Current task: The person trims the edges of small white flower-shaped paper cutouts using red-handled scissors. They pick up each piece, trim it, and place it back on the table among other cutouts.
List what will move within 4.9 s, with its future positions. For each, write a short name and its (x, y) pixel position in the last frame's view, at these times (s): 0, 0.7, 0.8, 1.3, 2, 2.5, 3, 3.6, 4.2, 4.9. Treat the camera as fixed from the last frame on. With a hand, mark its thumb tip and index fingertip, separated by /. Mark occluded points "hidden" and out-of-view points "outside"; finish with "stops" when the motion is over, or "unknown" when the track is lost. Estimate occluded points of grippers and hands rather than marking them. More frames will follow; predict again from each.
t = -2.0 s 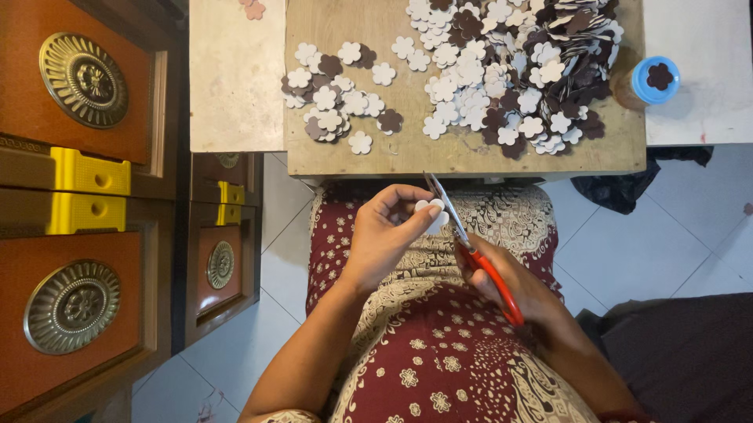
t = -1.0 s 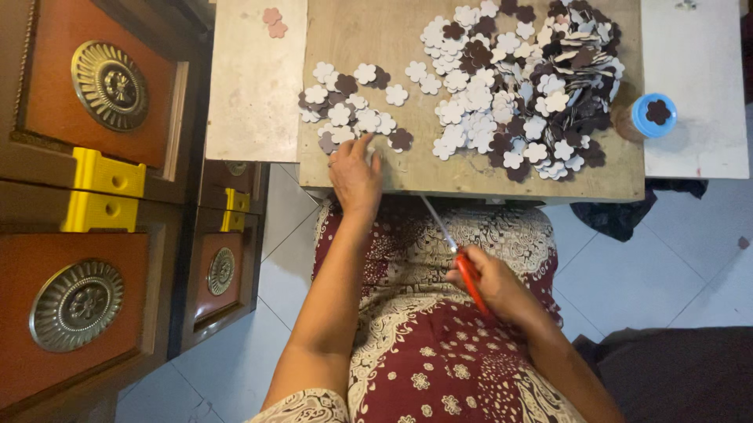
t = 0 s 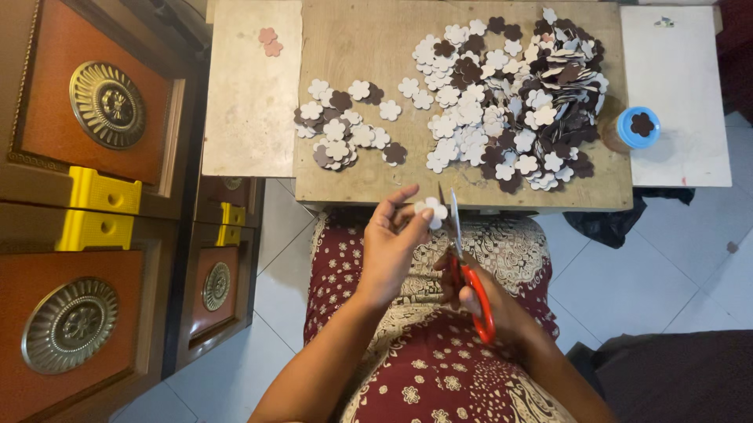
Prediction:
red-handled scissors: (462, 266) (467, 273) (466, 275) (467, 275) (465, 278) (467, 275) (466, 275) (465, 282) (472, 271) (474, 270)
white paper flower cutout: (432, 213) (431, 226) (430, 227) (432, 229) (425, 228) (429, 224) (430, 228) (429, 227) (445, 228) (456, 231)
left hand: (425, 214)/(416, 189) (432, 230)/(426, 210) (432, 230)/(426, 210) (434, 232)/(429, 211) (425, 230)/(420, 206) (434, 231)/(421, 203) (434, 234)/(423, 205) (425, 230)/(408, 197) (444, 235)/(440, 212) (452, 239)/(445, 224)
right hand: (466, 290)/(436, 271) (472, 300)/(442, 276) (472, 301)/(442, 276) (477, 304)/(453, 289) (481, 310)/(458, 297) (476, 304)/(453, 288) (480, 305)/(456, 292) (471, 308)/(462, 299) (489, 298)/(448, 284) (482, 298)/(453, 277)

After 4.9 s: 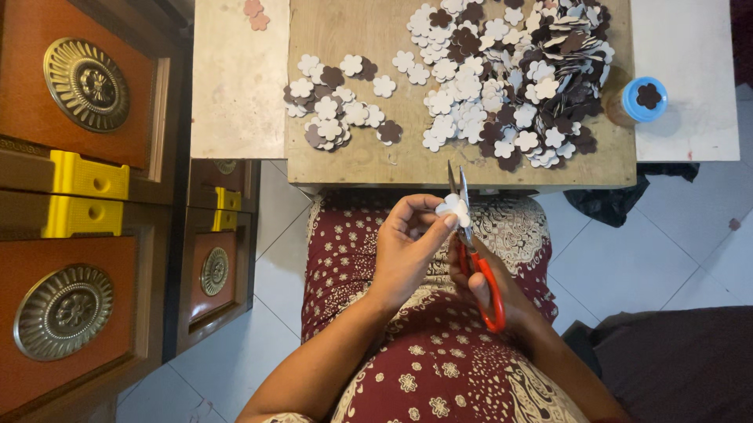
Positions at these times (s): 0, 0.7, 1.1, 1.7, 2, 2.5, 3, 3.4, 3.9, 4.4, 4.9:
white paper flower cutout: (453, 211) (443, 217) (444, 222) (428, 221) (420, 217) (429, 215) (423, 210) (423, 212) (423, 216) (423, 216) (425, 209)
left hand: (449, 219)/(442, 204) (443, 214)/(439, 203) (444, 219)/(440, 206) (431, 217)/(425, 197) (424, 212)/(418, 195) (440, 218)/(428, 196) (433, 214)/(421, 191) (431, 218)/(419, 188) (433, 222)/(422, 190) (432, 223)/(422, 191) (425, 216)/(413, 185)
right hand: (479, 279)/(451, 259) (477, 283)/(451, 267) (480, 283)/(449, 262) (478, 289)/(456, 274) (476, 291)/(457, 277) (474, 286)/(446, 252) (477, 288)/(453, 272) (471, 288)/(443, 252) (475, 291)/(443, 257) (473, 292)/(451, 256) (473, 295)/(455, 278)

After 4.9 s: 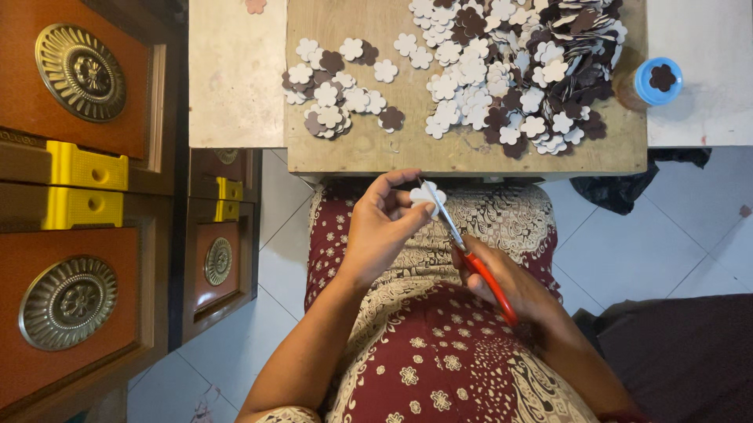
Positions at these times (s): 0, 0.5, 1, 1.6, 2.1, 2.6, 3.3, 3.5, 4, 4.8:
red-handled scissors: (466, 253) (464, 254) (468, 247) (479, 244) (479, 247) (478, 247) (476, 247) (476, 248) (473, 252) (467, 250)
white paper flower cutout: (428, 199) (428, 197) (435, 197) (455, 203) (457, 207) (461, 210) (457, 218) (454, 218) (441, 219) (427, 211)
left hand: (427, 205)/(416, 173) (419, 196)/(410, 167) (429, 203)/(422, 170) (454, 212)/(454, 214) (448, 203)/(448, 195) (453, 210)/(448, 204) (456, 214)/(453, 201) (455, 213)/(450, 199) (441, 213)/(439, 199) (421, 199)/(416, 182)
right hand: (476, 285)/(459, 267) (474, 282)/(462, 272) (480, 277)/(455, 263) (492, 275)/(452, 255) (494, 276)/(454, 255) (489, 278)/(456, 252) (488, 281)/(459, 227) (486, 279)/(450, 240) (484, 282)/(447, 246) (474, 280)/(454, 265)

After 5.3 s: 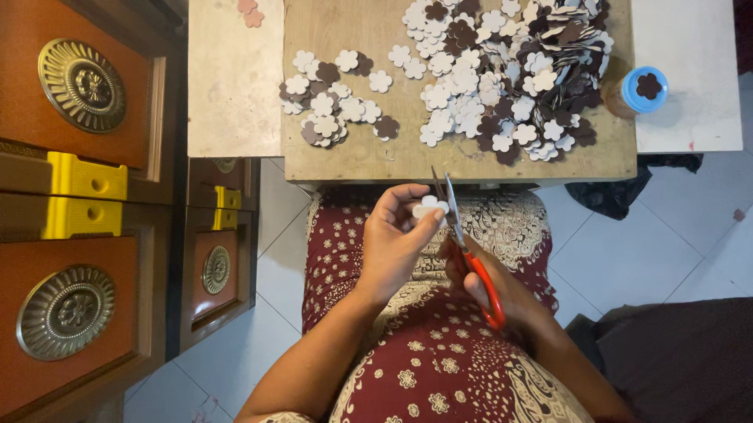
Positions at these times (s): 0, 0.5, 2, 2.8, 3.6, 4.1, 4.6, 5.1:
white paper flower cutout: (431, 211) (428, 210) (421, 211) (421, 214) (417, 208) (416, 206) (440, 212) (447, 213)
left hand: (438, 214)/(426, 192) (436, 214)/(424, 193) (426, 215)/(420, 195) (426, 218)/(418, 198) (413, 209)/(403, 192) (410, 205)/(399, 188) (440, 216)/(437, 207) (441, 214)/(443, 215)
right hand: (475, 279)/(444, 256) (478, 282)/(447, 261) (475, 288)/(442, 254) (475, 290)/(453, 273) (470, 289)/(460, 284) (468, 290)/(460, 283) (477, 279)/(438, 261) (479, 280)/(437, 260)

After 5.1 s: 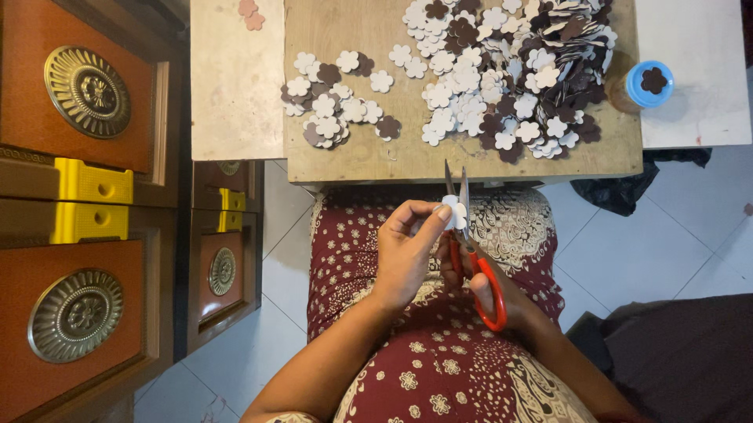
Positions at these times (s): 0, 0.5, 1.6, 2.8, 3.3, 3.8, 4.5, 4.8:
white paper flower cutout: (451, 213) (451, 213) (442, 217) (436, 218) (427, 218) (419, 209) stops
left hand: (444, 213)/(447, 214) (444, 214)/(446, 214) (442, 213)/(442, 208) (436, 214)/(435, 210) (430, 213)/(428, 206) (424, 208)/(420, 196) (435, 213)/(428, 199) (430, 212)/(423, 195)
right hand: (484, 280)/(441, 260) (483, 285)/(446, 258) (478, 285)/(447, 256) (474, 285)/(446, 257) (479, 287)/(453, 264) (474, 285)/(456, 274) (470, 281)/(446, 255) (475, 285)/(452, 265)

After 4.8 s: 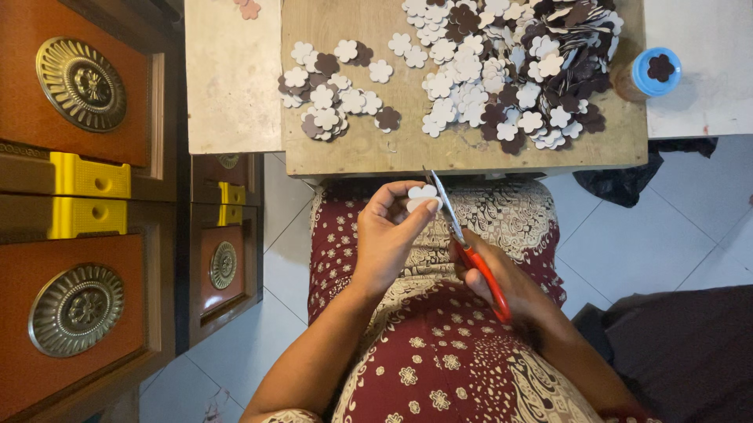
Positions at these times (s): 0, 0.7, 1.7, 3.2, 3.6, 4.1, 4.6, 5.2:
white paper flower cutout: (424, 200) (419, 194) (435, 198) (444, 210) (439, 213) (430, 213) (420, 207) (429, 206)
left hand: (430, 205)/(423, 187) (416, 198)/(408, 180) (434, 204)/(427, 184) (446, 210)/(443, 203) (440, 210)/(438, 203) (431, 210)/(432, 202) (420, 204)/(421, 196) (438, 208)/(431, 193)
right hand: (476, 278)/(453, 258) (468, 279)/(460, 270) (479, 278)/(448, 254) (476, 277)/(446, 239) (479, 277)/(446, 235) (481, 280)/(451, 255) (480, 280)/(464, 272) (474, 275)/(449, 246)

